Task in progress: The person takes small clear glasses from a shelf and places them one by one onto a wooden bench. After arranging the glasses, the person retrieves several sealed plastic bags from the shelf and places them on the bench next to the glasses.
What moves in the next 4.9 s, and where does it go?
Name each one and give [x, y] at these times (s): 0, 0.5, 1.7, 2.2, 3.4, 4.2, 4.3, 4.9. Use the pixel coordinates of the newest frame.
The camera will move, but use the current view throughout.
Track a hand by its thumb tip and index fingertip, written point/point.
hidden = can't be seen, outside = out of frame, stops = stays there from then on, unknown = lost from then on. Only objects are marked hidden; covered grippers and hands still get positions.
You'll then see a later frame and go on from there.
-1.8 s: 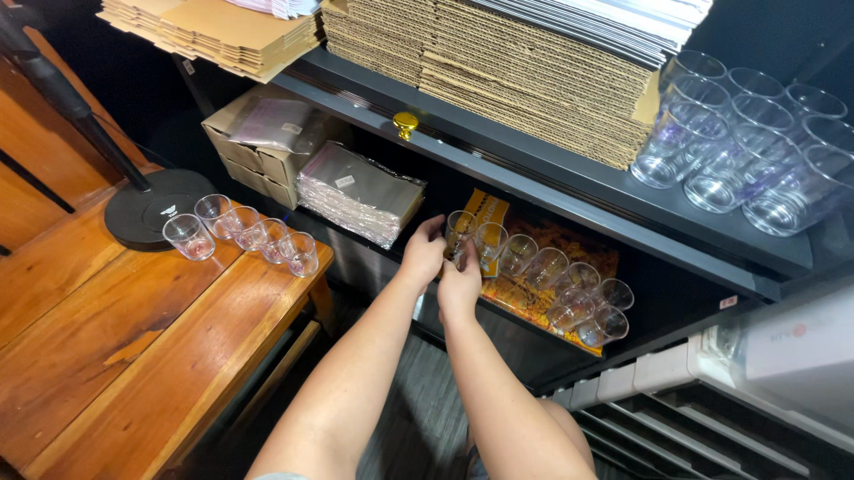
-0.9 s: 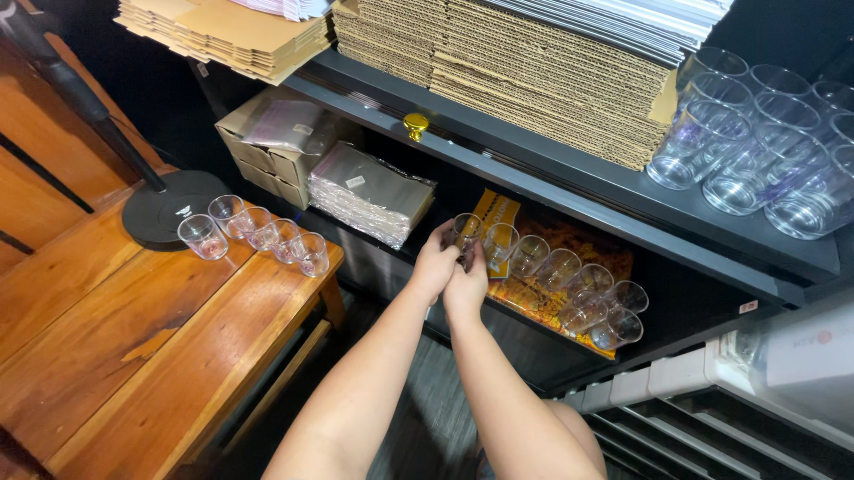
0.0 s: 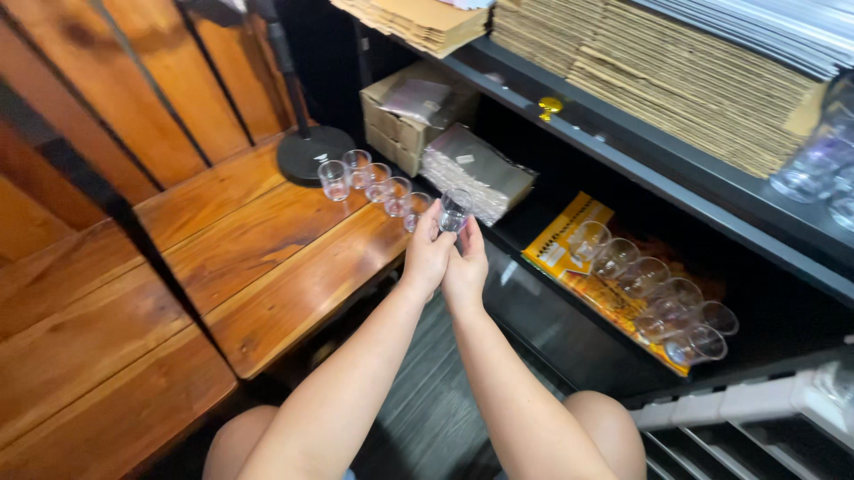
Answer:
small clear glass: [454, 212] [355, 201] [352, 193] stops
small clear glass: [663, 321] [663, 321] [663, 321] [663, 321] [663, 321] [641, 313] [641, 313] [634, 302]
left hand: [451, 234]/[437, 209] [366, 222]/[346, 198] [354, 211]/[337, 188] [354, 215]/[332, 196] [598, 311]/[599, 289] [643, 327]/[641, 289] [643, 329]/[638, 289] [626, 329]/[620, 282]
right hand: [445, 240]/[470, 214] [353, 234]/[373, 202] [346, 216]/[367, 190] [350, 218]/[373, 197] [606, 334]/[649, 330] [617, 338]/[659, 324] [620, 337]/[660, 326] [611, 326]/[647, 318]

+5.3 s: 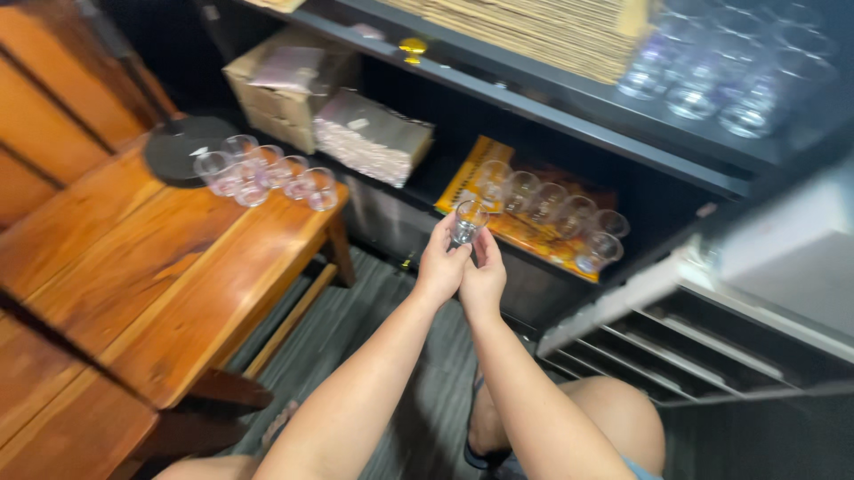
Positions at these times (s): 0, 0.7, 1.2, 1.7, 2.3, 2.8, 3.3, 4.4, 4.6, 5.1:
small clear glass: [466, 221] [289, 201] [267, 196] [263, 197] [267, 194] stops
left hand: [473, 244]/[457, 207] [306, 221]/[276, 194] [274, 215]/[243, 190] [274, 216]/[242, 190] [278, 215]/[247, 191] [283, 221]/[250, 202] [333, 238]/[326, 224] [566, 249]/[572, 230] [569, 253]/[582, 230] [573, 261]/[587, 228]
right hand: [461, 247]/[486, 225] [298, 231]/[311, 196] [276, 229]/[288, 191] [269, 226]/[284, 191] [273, 222]/[288, 192] [270, 227]/[283, 194] [326, 248]/[327, 217] [566, 276]/[614, 266] [564, 271]/[611, 259] [567, 270]/[613, 254]

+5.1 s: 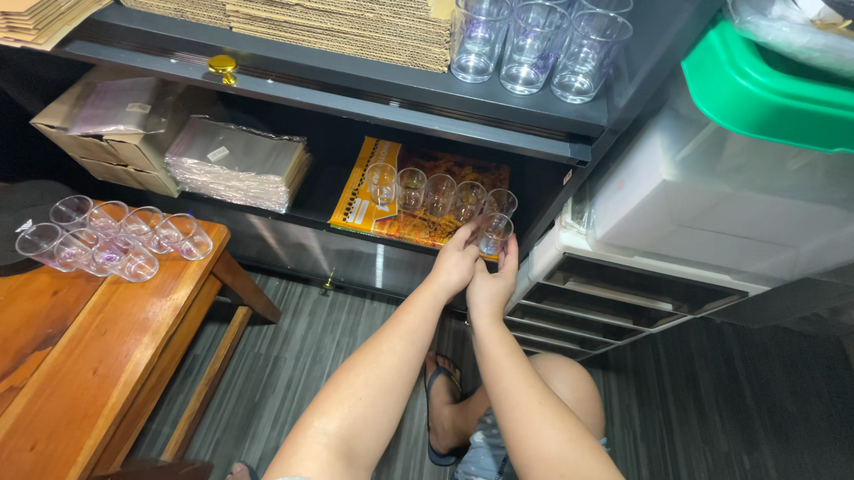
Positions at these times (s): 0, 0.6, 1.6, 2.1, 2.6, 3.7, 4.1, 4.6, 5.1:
small clear glass: [492, 236] [443, 240] [161, 271] [162, 269] [165, 267] [174, 269] stops
left hand: [476, 250]/[484, 212] [429, 265]/[429, 222] [164, 307]/[129, 267] [158, 305]/[117, 271] [159, 302]/[114, 273] [214, 296]/[175, 274] [313, 256]/[300, 232] [366, 202]/[358, 182] [387, 203]/[382, 171]
right hand: [476, 257]/[515, 231] [432, 270]/[464, 235] [172, 307]/[177, 248] [175, 308]/[182, 251] [163, 302]/[183, 251] [218, 299]/[236, 254] [320, 265]/[340, 224] [377, 229]/[405, 199] [373, 220]/[403, 193]

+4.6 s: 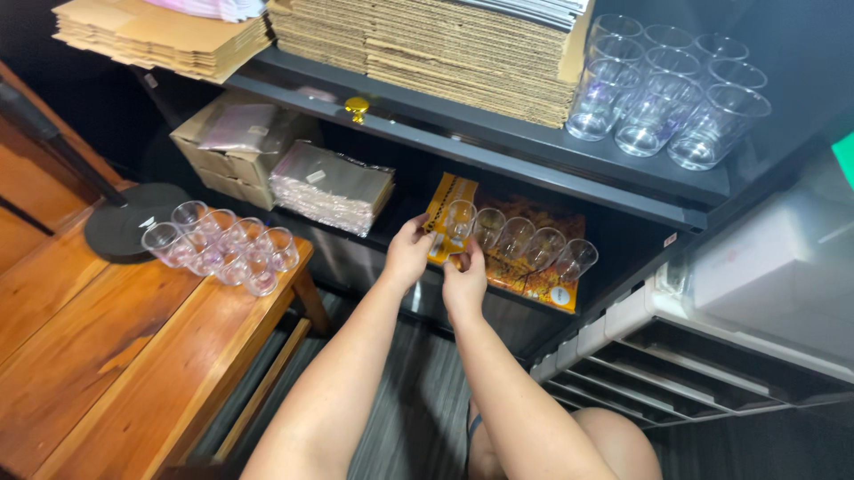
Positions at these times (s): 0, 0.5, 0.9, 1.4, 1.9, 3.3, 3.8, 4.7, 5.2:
small clear glass: [459, 221] [457, 223] [456, 227] [446, 237] [338, 266] [137, 275] stops
left hand: [436, 234]/[429, 214] [456, 237]/[454, 207] [451, 244]/[447, 217] [439, 262]/[437, 226] [337, 297]/[317, 263] [141, 299]/[114, 278] [149, 301]/[119, 277] [179, 319]/[156, 303] [323, 309]/[317, 289]
right hand: [443, 260]/[471, 235] [441, 251]/[471, 228] [443, 251]/[471, 231] [435, 265]/[461, 233] [333, 304]/[358, 262] [136, 305]/[152, 263] [126, 308]/[143, 263] [175, 335]/[178, 294] [302, 321]/[310, 287]

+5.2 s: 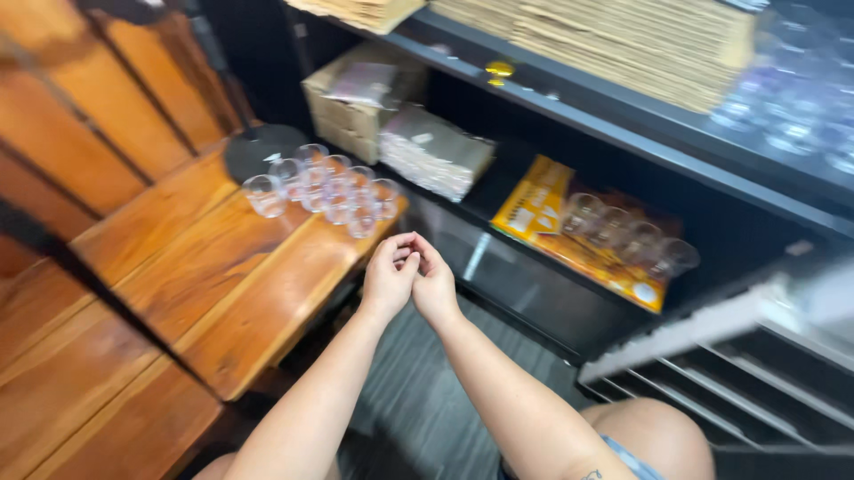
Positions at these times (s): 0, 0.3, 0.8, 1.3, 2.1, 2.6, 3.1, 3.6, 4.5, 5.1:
small clear glass: [580, 215] [580, 215] [580, 215] [581, 213] [558, 221] [479, 229] [351, 230] [284, 214] [290, 209] [289, 207]
left hand: [421, 256]/[418, 237] [496, 245]/[496, 228] [544, 230]/[546, 217] [569, 214]/[570, 196] [553, 240]/[550, 210] [480, 255]/[463, 221] [373, 252]/[338, 224] [296, 237]/[265, 214] [302, 233]/[272, 211] [305, 233]/[273, 214]
right hand: [400, 263]/[411, 234] [478, 261]/[487, 238] [551, 249]/[576, 232] [560, 234]/[592, 221] [545, 244]/[573, 228] [475, 260]/[499, 232] [358, 257]/[370, 224] [292, 240]/[300, 210] [296, 234]/[307, 204] [302, 238]/[311, 208]

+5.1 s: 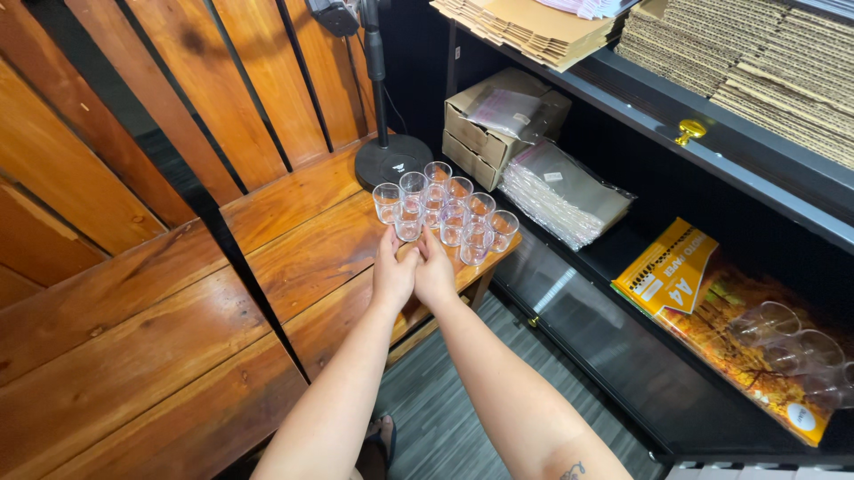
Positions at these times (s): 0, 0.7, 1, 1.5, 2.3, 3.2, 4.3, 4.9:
small clear glass: [766, 324] [766, 324] [766, 324] [766, 324] [763, 319] [709, 309] [451, 255] [427, 242]
left hand: [419, 249]/[392, 223] [512, 308]/[503, 284] [602, 330]/[596, 305] [716, 316]/[709, 307] [763, 326]/[766, 304] [700, 333]/[698, 292] [447, 290]/[435, 251] [422, 270]/[413, 233]
right hand: [413, 253]/[428, 225] [512, 306]/[531, 280] [599, 328]/[629, 306] [716, 348]/[766, 344] [725, 339]/[770, 334] [673, 327]/[716, 317] [444, 289]/[472, 256] [419, 274]/[443, 237]

